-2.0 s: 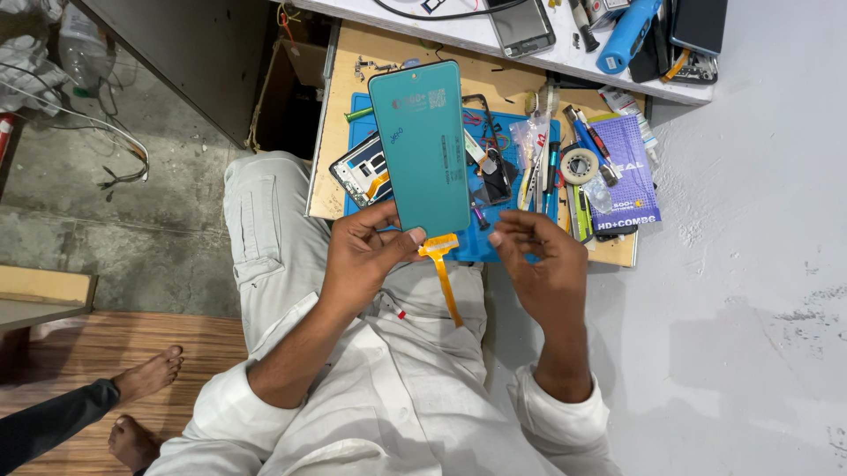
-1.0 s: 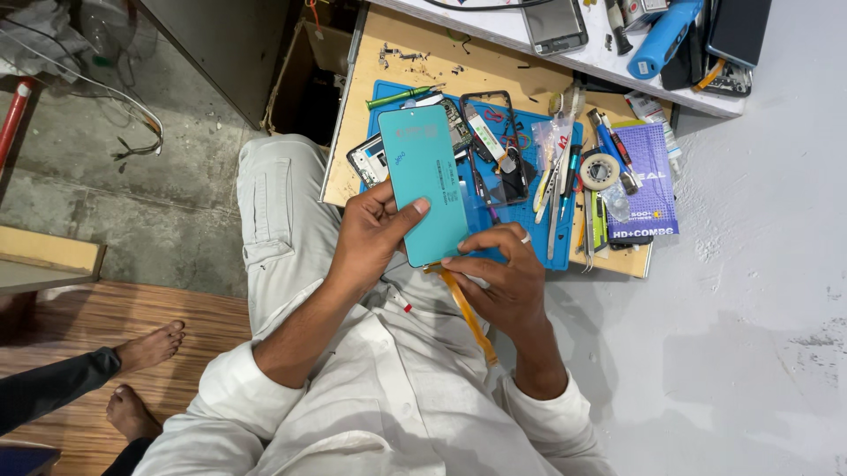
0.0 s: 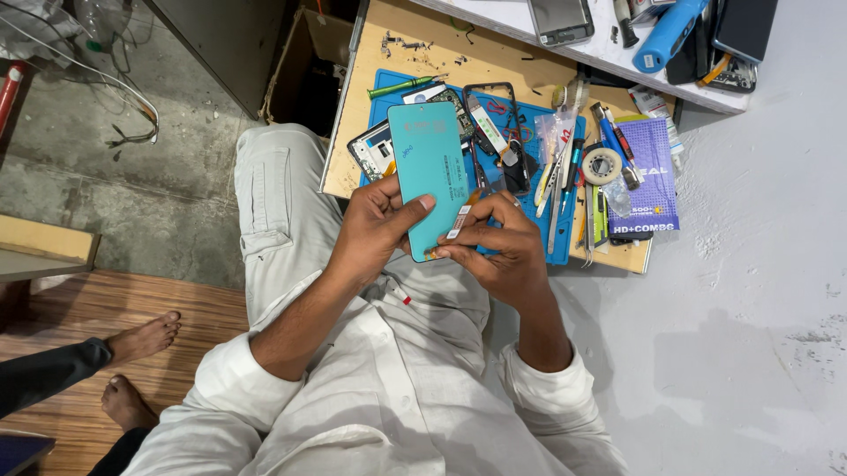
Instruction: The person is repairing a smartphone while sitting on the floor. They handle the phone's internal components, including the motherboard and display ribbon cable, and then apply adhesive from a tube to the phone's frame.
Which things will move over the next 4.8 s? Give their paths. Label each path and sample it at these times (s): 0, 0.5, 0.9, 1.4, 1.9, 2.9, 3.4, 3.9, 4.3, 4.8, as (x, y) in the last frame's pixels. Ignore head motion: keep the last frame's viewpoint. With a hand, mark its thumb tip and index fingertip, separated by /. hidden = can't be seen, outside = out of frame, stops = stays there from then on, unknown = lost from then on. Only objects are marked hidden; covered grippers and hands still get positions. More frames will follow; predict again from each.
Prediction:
teal phone display with orange ribbon cable: (430, 181) (428, 180) (431, 183) (434, 170) (429, 169) (406, 169) (411, 172) (504, 180) (656, 170) (645, 162)
left hand: (428, 199)/(436, 194) (427, 199)/(436, 195) (426, 200)/(436, 199) (437, 242)/(439, 185) (432, 236)/(435, 190) (419, 217)/(415, 190) (427, 219)/(423, 189) (480, 241)/(485, 199) (398, 228)/(400, 196) (352, 212)/(353, 191)
right hand: (438, 258)/(443, 238) (436, 258)/(441, 236) (439, 248)/(470, 183) (460, 225)/(474, 175) (448, 240)/(470, 180) (415, 254)/(452, 184) (457, 230)/(468, 182) (479, 243)/(541, 195) (617, 209)/(683, 196) (601, 200)/(674, 187)

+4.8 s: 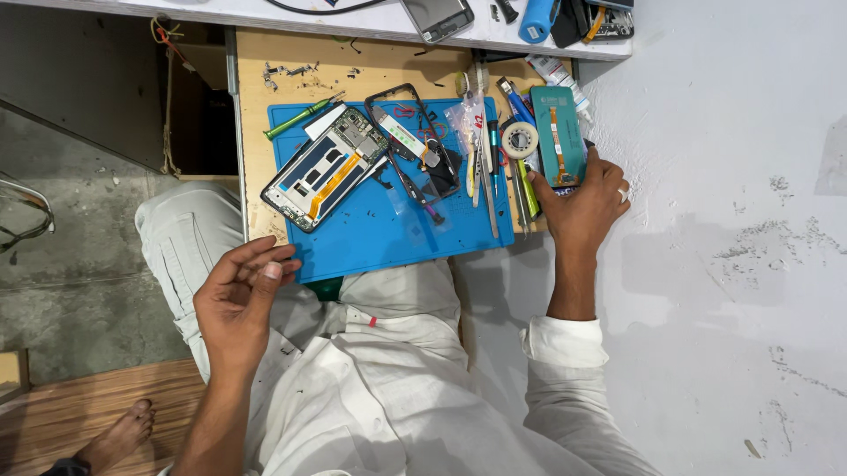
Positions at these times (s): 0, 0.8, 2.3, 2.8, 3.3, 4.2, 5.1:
phone chassis with grey metal plate: (326, 169) (313, 183) (387, 252) (363, 258) (277, 230) (307, 247) (346, 273)
white and red T-7000 glue tube: (556, 75) (556, 75) (556, 75) (556, 75) (556, 75) (579, 79) (625, 131)
left hand: (277, 266)/(274, 242) (262, 282)/(259, 261) (374, 199)/(376, 188) (301, 250)/(349, 201) (183, 217)/(265, 169) (224, 216)/(291, 179) (264, 223)/(334, 194)
right hand: (530, 181)/(592, 152) (373, 193)/(326, 139) (419, 279)/(471, 209) (343, 305)/(383, 219) (404, 296)/(432, 239) (584, 108)/(600, 87) (621, 175)/(656, 149)

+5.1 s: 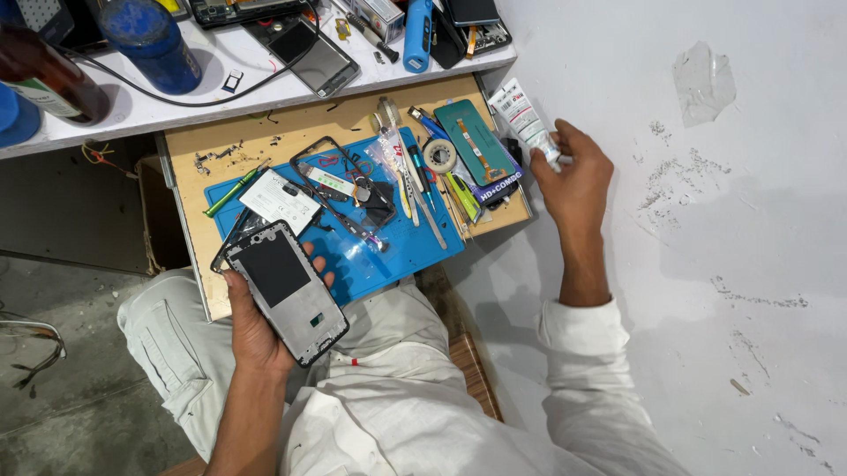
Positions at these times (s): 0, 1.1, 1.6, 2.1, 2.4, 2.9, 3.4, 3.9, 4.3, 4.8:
phone chassis with grey metal plate: (287, 294) (310, 327) (314, 345) (326, 356) (340, 369) (331, 376) (348, 370) (333, 366) (311, 322) (310, 304)
white and red T-7000 glue tube: (524, 118) (398, 303) (411, 250) (365, 327) (380, 361) (376, 367) (386, 372) (370, 360) (353, 308) (457, 198)
small white glue tube cap: (555, 163) (343, 338) (394, 196) (339, 270) (374, 296) (377, 300) (383, 295) (394, 197) hidden hidden
left hand: (222, 278)/(288, 240) (274, 286)/(323, 267) (260, 339)/(321, 291) (274, 360)/(329, 302) (290, 357)/(350, 315) (276, 372)/(349, 339) (302, 361)/(364, 332) (282, 354)/(354, 314) (245, 310)/(328, 276) (224, 289)/(322, 244)
right hand: (536, 155)/(557, 125) (419, 281)/(399, 311) (428, 279)/(405, 279) (387, 350)/(401, 367) (365, 291)/(392, 298) (367, 300)/(395, 304) (382, 302)/(386, 307) (388, 211)/(387, 200) (379, 320)/(358, 289) (471, 208)/(450, 187)

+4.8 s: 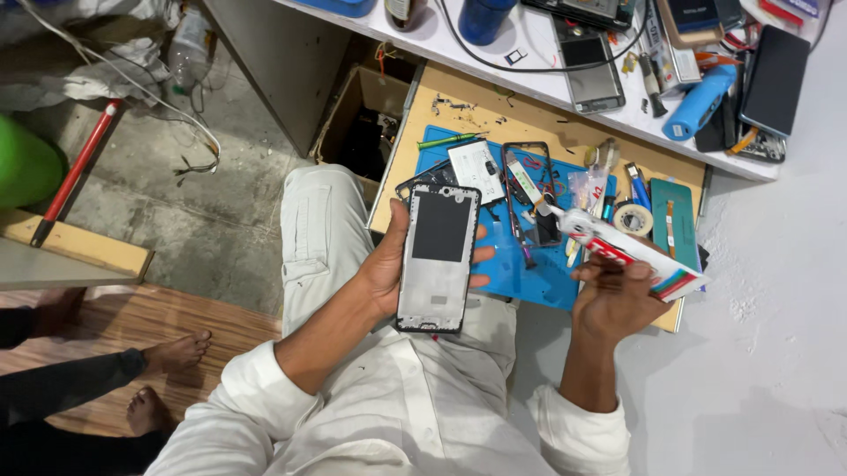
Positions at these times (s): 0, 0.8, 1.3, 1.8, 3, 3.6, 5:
phone chassis with grey metal plate: (438, 259) (455, 262) (452, 265) (458, 267) (440, 270) (443, 266) (476, 261)
white and red T-7000 glue tube: (627, 253) (513, 269) (484, 283) (510, 273) (606, 327) (627, 370) (565, 280)
left hand: (387, 203)/(474, 216) (407, 211)/(472, 215) (403, 218)/(476, 217) (411, 213)/(474, 217) (405, 216)/(461, 222) (417, 214)/(463, 221) (453, 205)/(499, 219)
right hand: (638, 270)/(623, 238) (534, 286)/(505, 227) (483, 303)/(493, 247) (527, 293)/(500, 233) (632, 337)/(596, 320) (653, 389)/(625, 366) (579, 273)/(549, 272)

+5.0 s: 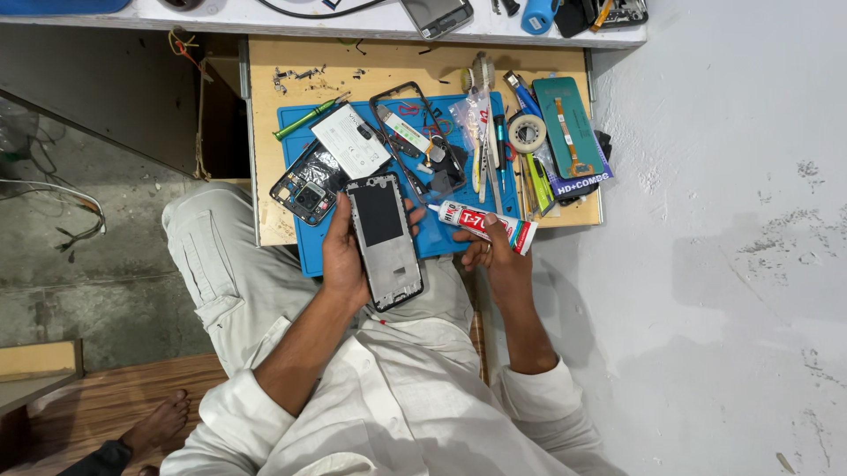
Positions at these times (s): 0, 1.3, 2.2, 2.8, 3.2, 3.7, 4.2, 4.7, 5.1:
phone chassis with grey metal plate: (384, 242) (399, 250) (388, 250) (385, 267) (398, 281) (401, 284) (402, 284) (404, 286) (399, 300)
white and red T-7000 glue tube: (484, 226) (502, 238) (528, 240) (502, 250) (432, 289) (428, 288) (433, 286) stops
left hand: (336, 194)/(395, 190) (375, 197)/(415, 208) (363, 202)/(398, 202) (325, 213)/(402, 214) (339, 228)/(415, 228) (343, 233)/(399, 224) (341, 237)/(389, 220) (344, 235)/(399, 224) (361, 245)/(410, 242)
right hand: (493, 215)/(469, 222) (500, 229)/(487, 225) (537, 232)/(511, 233) (522, 255)/(487, 225) (417, 295)/(430, 246) (411, 294)/(424, 247) (415, 292)/(429, 244) (415, 290)/(428, 245) (418, 297)/(430, 248)

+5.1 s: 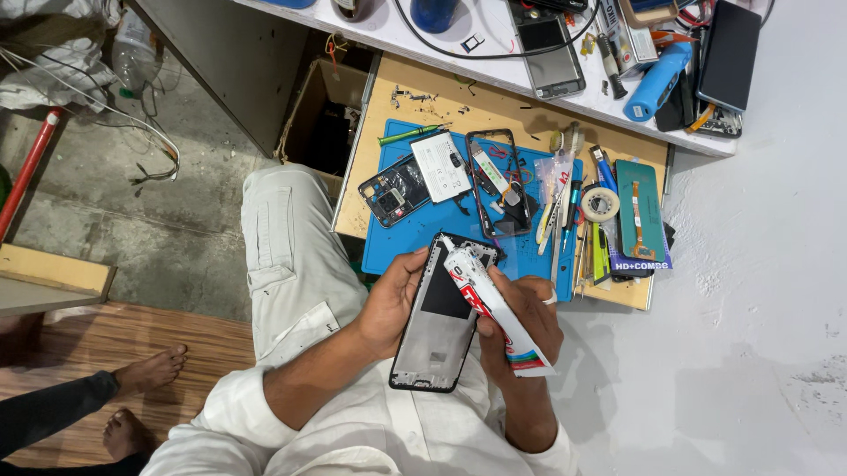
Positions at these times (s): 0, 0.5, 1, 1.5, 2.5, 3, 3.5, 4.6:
phone chassis with grey metal plate: (442, 312) (431, 319) (416, 333) (404, 336) (399, 341) (403, 343) (402, 344) (409, 339)
white and red T-7000 glue tube: (494, 309) (503, 316) (507, 322) (505, 323) (504, 334) (497, 342) (494, 343) (477, 358)
left hand: (421, 251)/(465, 261) (419, 251)/(474, 276) (418, 255)/(474, 286) (413, 252)/(472, 291) (417, 252)/(471, 299) (420, 255)/(468, 310) (417, 257)/(465, 313) (418, 255)/(466, 300)
right hand: (475, 311)/(496, 270) (487, 317)/(502, 277) (493, 326)/(504, 282) (492, 325)/(501, 284) (493, 337)/(501, 294) (487, 346)/(495, 303) (481, 346)/(493, 302) (466, 358)/(473, 317)

